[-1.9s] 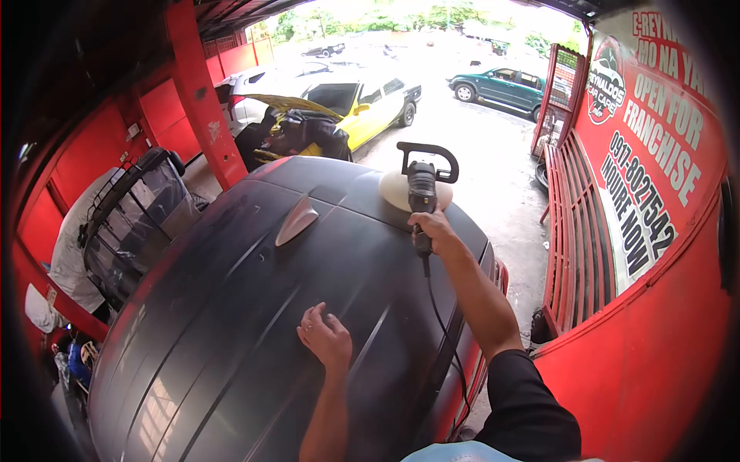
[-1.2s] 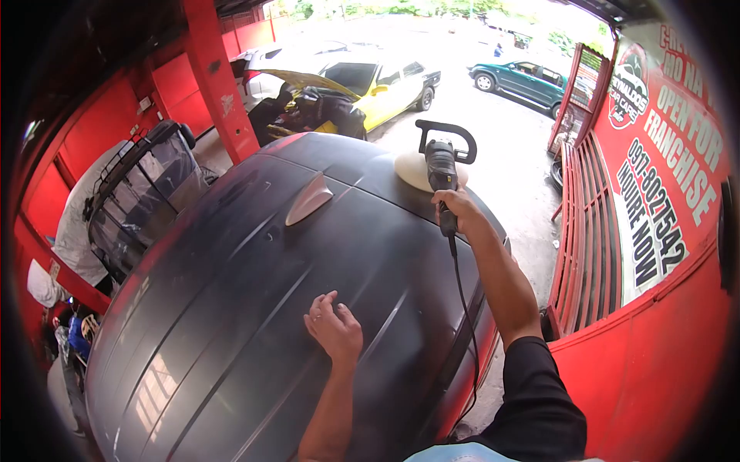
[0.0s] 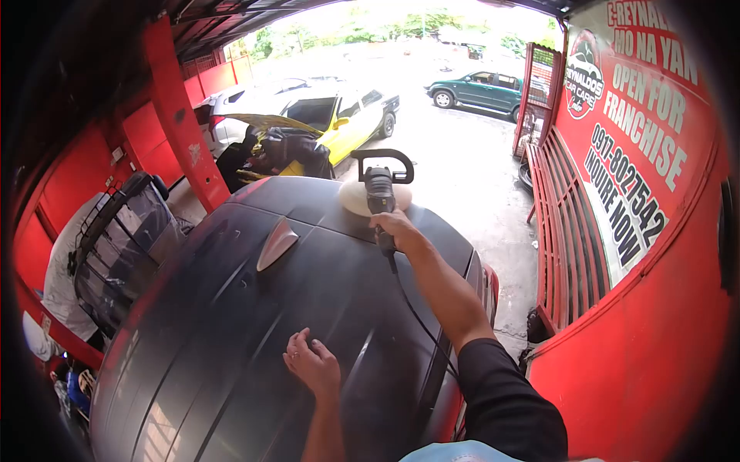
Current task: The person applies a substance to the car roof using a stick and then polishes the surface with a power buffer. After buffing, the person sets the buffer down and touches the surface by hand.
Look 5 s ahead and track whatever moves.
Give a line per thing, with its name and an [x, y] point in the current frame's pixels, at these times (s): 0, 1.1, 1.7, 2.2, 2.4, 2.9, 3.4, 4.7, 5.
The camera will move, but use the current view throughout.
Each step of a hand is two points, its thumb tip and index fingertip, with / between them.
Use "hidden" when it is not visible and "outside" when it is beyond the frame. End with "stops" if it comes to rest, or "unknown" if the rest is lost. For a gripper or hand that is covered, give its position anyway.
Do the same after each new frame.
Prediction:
black power buffer with white pad: [379, 192] [407, 231] [368, 225] [397, 237] [430, 250] [464, 252] [441, 220] [330, 212] [319, 214]
right hand: [371, 220]/[381, 207] [402, 278]/[413, 248] [362, 272]/[375, 243] [382, 290]/[395, 264] [410, 306]/[425, 278] [447, 303]/[457, 285] [426, 259]/[436, 243] [331, 251]/[331, 247] [317, 256]/[323, 241]

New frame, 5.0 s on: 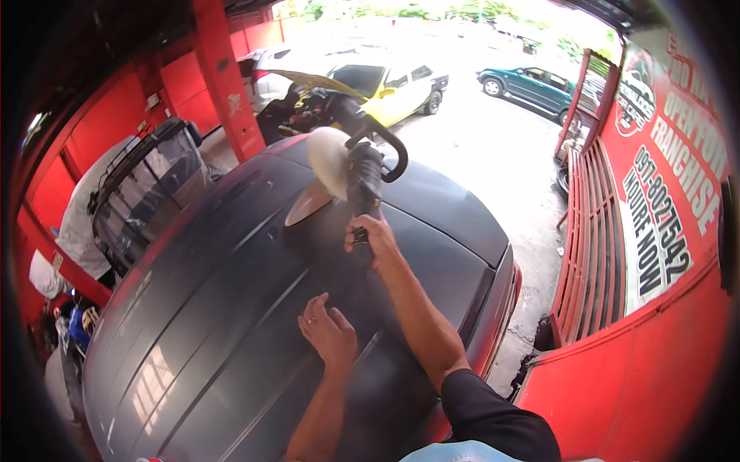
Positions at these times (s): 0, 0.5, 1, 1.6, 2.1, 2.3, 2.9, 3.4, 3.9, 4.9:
black power buffer with white pad: [363, 176] [435, 182] [433, 178] [361, 171] [405, 195] [439, 195] [499, 221] [490, 277] [438, 244] [319, 331]
left hand: [335, 309]/[326, 293] [334, 308]/[325, 292] [337, 307]/[326, 293] [336, 307]/[325, 293] [336, 307]/[326, 292] [335, 305]/[325, 290] [334, 305]/[325, 290] [310, 300]/[300, 288] [289, 305]/[279, 295] [262, 272]/[258, 267]
right hand: [354, 219]/[362, 204] [411, 222]/[427, 204] [413, 217]/[427, 200] [349, 215]/[361, 195] [386, 247]/[409, 224] [418, 241]/[434, 220] [473, 261]/[486, 246] [465, 336]/[482, 307] [444, 300]/[454, 265] [365, 406]/[372, 342]

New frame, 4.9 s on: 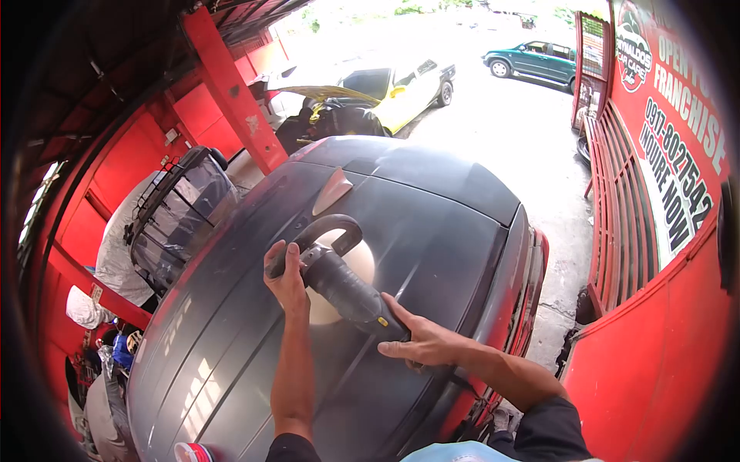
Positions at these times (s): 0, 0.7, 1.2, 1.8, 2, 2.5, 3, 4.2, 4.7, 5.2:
black power buffer with white pad: [340, 284] [379, 194] [362, 269] [374, 296] [376, 282] [440, 195] [403, 240] [382, 222] [335, 303] [362, 282]
left hand: [291, 240]/[287, 239] [355, 145]/[353, 151] [309, 238]/[300, 225] [313, 254]/[307, 242] [332, 226]/[329, 226] [406, 147]/[406, 153] [344, 203]/[354, 200] [340, 179]/[344, 183] [264, 284]/[276, 293] [296, 245]/[305, 259]
right hand: [382, 346]/[389, 292] [402, 230]/[411, 208] [405, 334]/[409, 294] [415, 380]/[426, 326] [401, 354]/[416, 310] [460, 262]/[474, 219] [448, 312]/[449, 255] [406, 282]/[423, 240] [389, 367]/[385, 312] [402, 351]/[409, 298]

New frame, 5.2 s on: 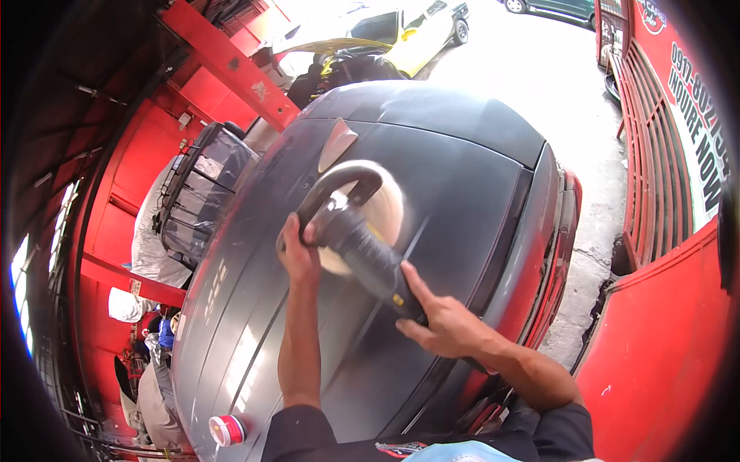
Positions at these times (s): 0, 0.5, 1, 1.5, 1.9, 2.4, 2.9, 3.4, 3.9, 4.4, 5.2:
black power buffer with white pad: [360, 245] [446, 137] [471, 121] [402, 166] [310, 267] [355, 203] [401, 122] [476, 139] [475, 290] [399, 409] [412, 289]
left hand: [289, 212]/[300, 225] [404, 82]/[405, 95] [441, 62]/[438, 75] [348, 115]/[351, 119] [241, 241]/[251, 254] [301, 152]/[302, 162] [361, 72]/[362, 78] [444, 72]/[441, 87] [426, 235]/[427, 250] [333, 388]/[342, 397] [362, 230]/[372, 239]
right hand: [404, 321]/[413, 260] [469, 192]/[483, 154] [502, 149]/[512, 127] [434, 208]/[443, 169] [361, 317]/[362, 263] [388, 276]/[397, 232] [428, 150]/[433, 132] [502, 194]/[507, 168] [504, 378]/[523, 325] outside/[467, 419] [465, 354]/[476, 307]

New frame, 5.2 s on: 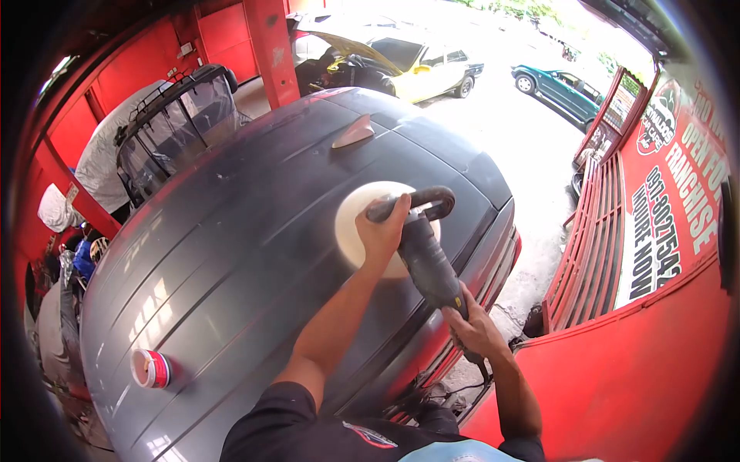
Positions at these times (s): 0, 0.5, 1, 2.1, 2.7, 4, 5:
black power buffer with white pad: [421, 248] [431, 188] [381, 162] [326, 223] [388, 197] [274, 225] [271, 228]
left hand: [405, 192]/[402, 203] [393, 303]/[387, 293] [385, 310]/[384, 312] [290, 179]/[291, 177] [363, 153]/[366, 161] [234, 174]/[239, 179] [220, 181]/[224, 194]
right hand: [447, 308]/[455, 278] [451, 223]/[456, 217] [404, 187]/[415, 191] [365, 268]/[372, 240] [416, 245]/[426, 221] [302, 275]/[315, 245] [303, 269]/[311, 243]

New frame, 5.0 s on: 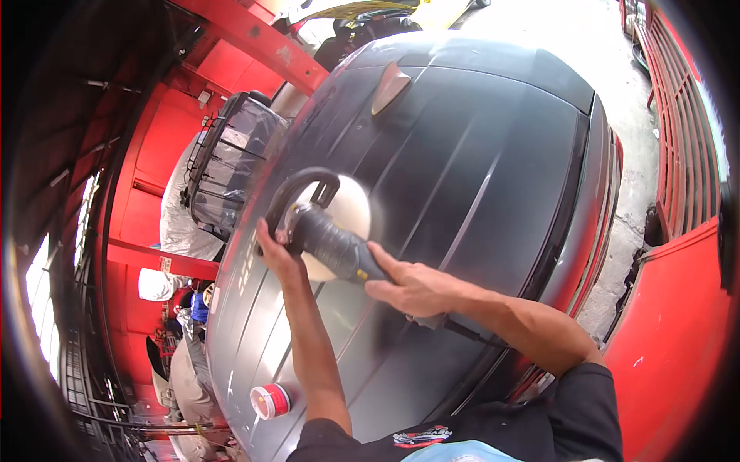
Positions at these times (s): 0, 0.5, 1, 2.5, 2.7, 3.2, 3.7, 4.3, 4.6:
black power buffer with white pad: [328, 241] [359, 191] [467, 94] [474, 63] [485, 45] [481, 39] [465, 42] [538, 58] [492, 46]
left hand: [258, 216]/[270, 225] [292, 152]/[299, 163] [412, 38]/[413, 44] [346, 331]/[313, 326] [340, 328]/[313, 321] unknown
right hand: [372, 283]/[379, 240] [390, 246]/[408, 206] [496, 125]/[505, 108] [502, 122]/[512, 71] [503, 86]/[509, 60] [496, 75]/[499, 61] [478, 81]/[484, 53] [558, 113]/[559, 80] [522, 102]/[527, 59]

